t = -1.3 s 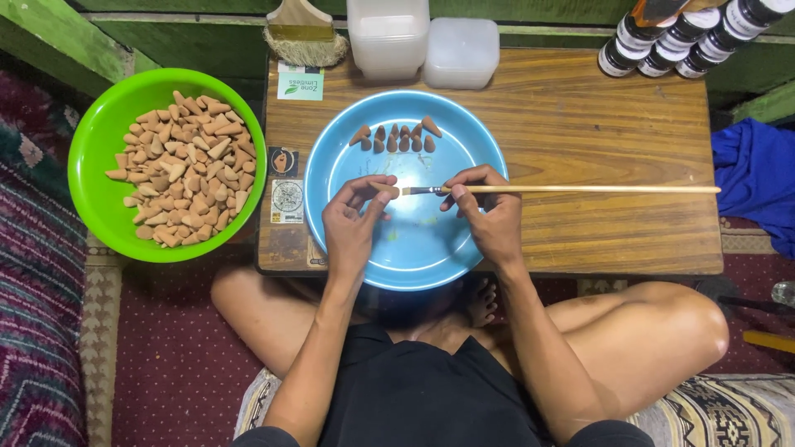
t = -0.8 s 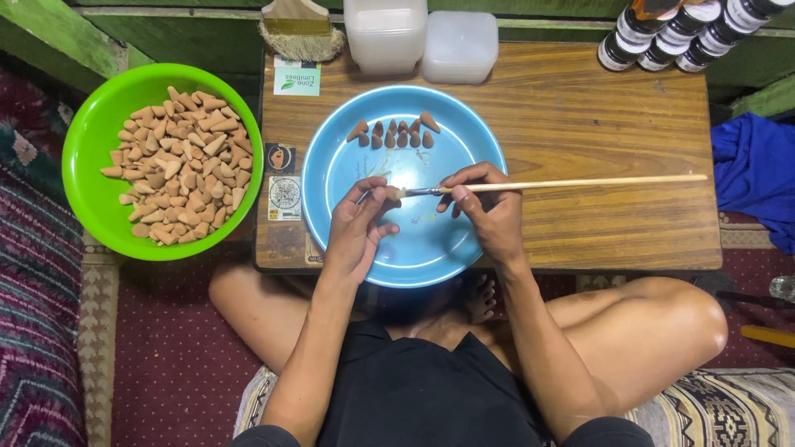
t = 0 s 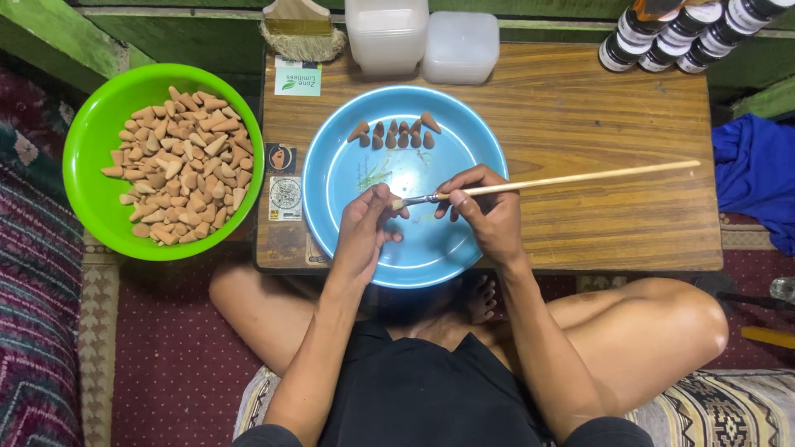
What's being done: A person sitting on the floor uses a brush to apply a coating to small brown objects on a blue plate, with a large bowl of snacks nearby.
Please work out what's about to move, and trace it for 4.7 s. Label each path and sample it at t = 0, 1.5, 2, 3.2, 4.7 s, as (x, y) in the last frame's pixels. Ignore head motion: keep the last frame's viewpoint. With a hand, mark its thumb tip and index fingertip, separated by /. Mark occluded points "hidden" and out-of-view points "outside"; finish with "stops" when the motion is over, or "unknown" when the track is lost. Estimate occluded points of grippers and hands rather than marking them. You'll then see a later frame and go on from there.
long thin wooden paintbrush: (547, 181) (548, 188) (554, 182) (556, 103) (301, 90)
small brown cone: (393, 202) (392, 209) (392, 202) hidden (416, 132)
left hand: (382, 183)/(396, 206) (378, 177)/(393, 212) (383, 185)/(392, 204) (431, 119)/(437, 119) (185, 182)/(185, 174)
right hand: (451, 192)/(449, 190) (450, 197)/(447, 195) (460, 186)/(457, 187) (466, 123)/(468, 119) (221, 157)/(217, 150)

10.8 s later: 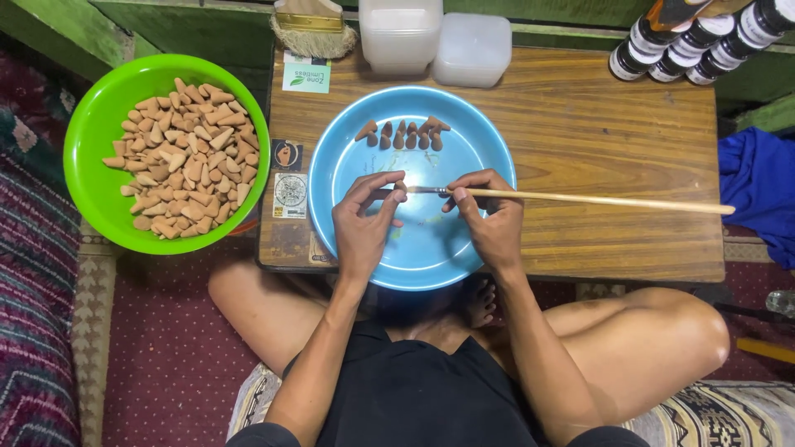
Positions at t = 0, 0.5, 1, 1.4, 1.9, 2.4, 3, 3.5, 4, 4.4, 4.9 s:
left hand: (403, 191)/(403, 172) (407, 192)/(402, 177) (407, 195)/(406, 178) (409, 196)/(412, 181) (399, 189)/(400, 173) (387, 187)/(398, 181) (377, 175)/(391, 201) (382, 182)/(399, 193) (393, 193)/(398, 184) (396, 195)/(382, 168) (406, 204)/(385, 175)

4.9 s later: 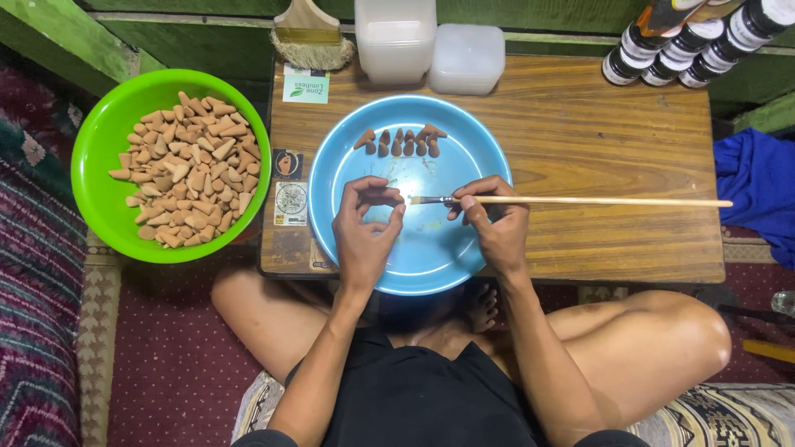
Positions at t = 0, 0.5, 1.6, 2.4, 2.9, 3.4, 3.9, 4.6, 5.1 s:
long thin wooden paintbrush: (570, 201) (569, 204) (477, 57) (432, 63) (293, 71) (310, 87) (434, 110) (581, 197) (562, 200)
small brown cone: (393, 197) (400, 197) hidden hidden (373, 128) stops
small brown cone: hidden hidden hidden hidden hidden hidden (288, 162) (411, 185) (406, 185)
left hand: (404, 209)/(383, 181) (408, 210)/(397, 185) (370, 121)/(378, 113) (286, 115)/(268, 124) (236, 168)/(229, 162) (248, 161)/(238, 163) (291, 174)/(283, 159) (409, 194)/(409, 176) (407, 190)/(409, 171)
right hand: (463, 195)/(460, 196) (465, 195)/(460, 195) (400, 105)/(406, 100) (320, 111)/(318, 109) (229, 137)/(229, 132) (245, 140)/(238, 135) (323, 151)/(320, 148) (471, 185)/(463, 187) (460, 185)/(451, 187)

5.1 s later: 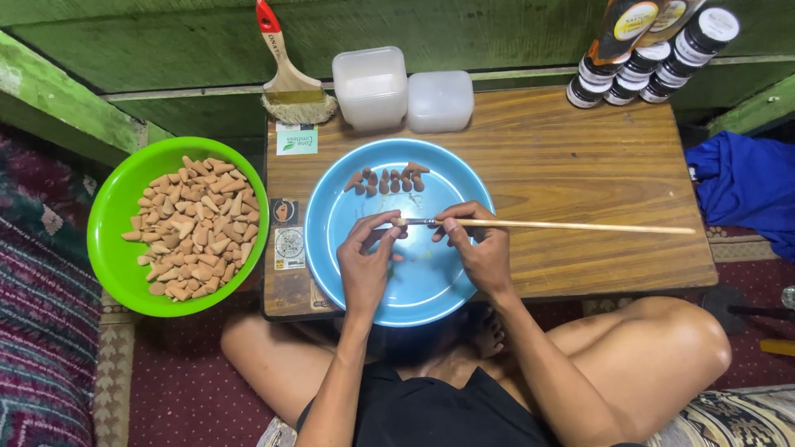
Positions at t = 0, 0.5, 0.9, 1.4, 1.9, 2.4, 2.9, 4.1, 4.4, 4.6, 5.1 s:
small brown cone: (397, 222) (383, 230) stops
left hand: (398, 227)/(399, 210) (385, 226)/(379, 208) (381, 229)/(381, 215) (389, 231)/(386, 217) stops

